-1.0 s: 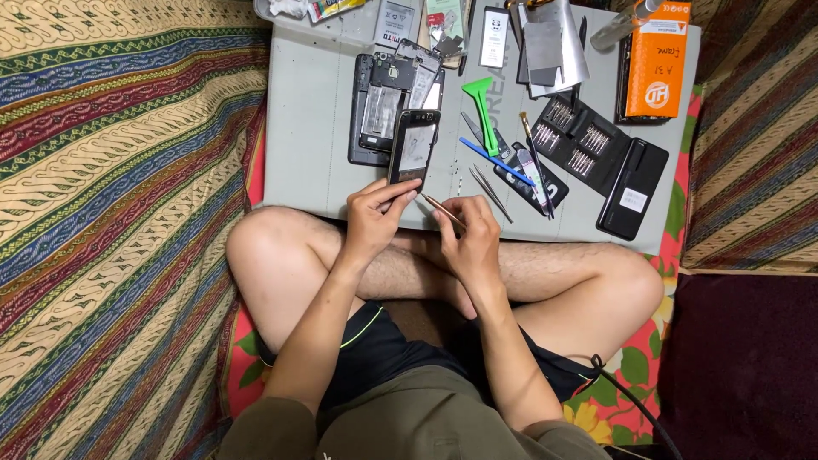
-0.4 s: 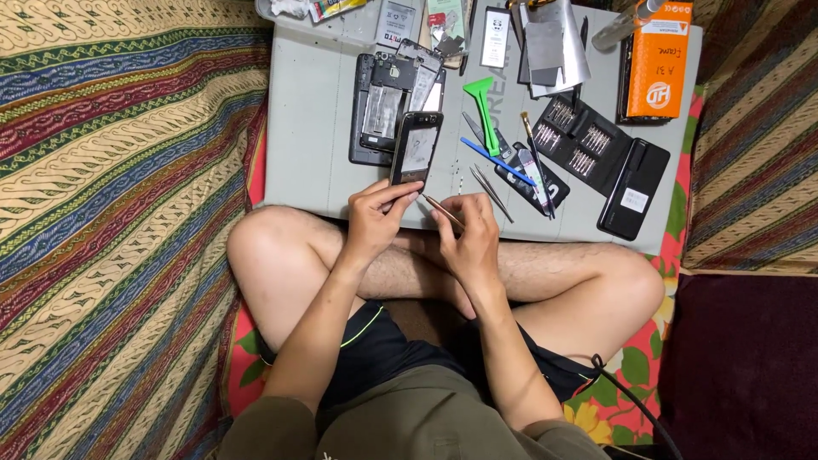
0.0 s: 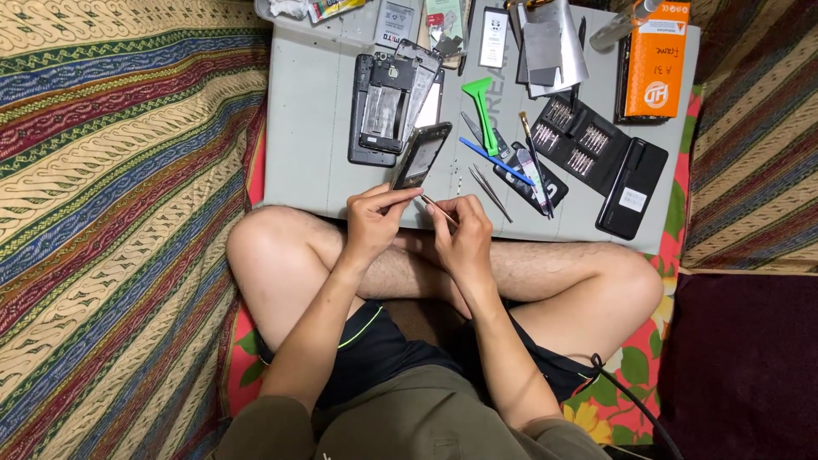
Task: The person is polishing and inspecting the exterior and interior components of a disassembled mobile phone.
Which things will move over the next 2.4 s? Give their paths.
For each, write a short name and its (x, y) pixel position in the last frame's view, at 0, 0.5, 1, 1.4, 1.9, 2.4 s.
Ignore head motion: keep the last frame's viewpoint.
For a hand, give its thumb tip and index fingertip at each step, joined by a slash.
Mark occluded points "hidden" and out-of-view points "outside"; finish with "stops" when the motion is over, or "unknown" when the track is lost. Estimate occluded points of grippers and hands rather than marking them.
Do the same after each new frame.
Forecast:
black phone frame with silver plate: (419, 158) (402, 146) (386, 138) (388, 139) (388, 141) (401, 151)
small metal screwdriver: (444, 213) (453, 218) (471, 201) (471, 200) (471, 201) (457, 209)
left hand: (410, 197)/(420, 189) (403, 189)/(410, 178) (400, 180)/(401, 168) (402, 181)/(403, 171) (402, 183)/(403, 173) (416, 190)/(414, 174)
right hand: (427, 208)/(437, 211) (439, 209)/(445, 211) (464, 193)/(468, 195) (465, 192)/(470, 195) (465, 192)/(469, 195) (448, 203)/(450, 200)

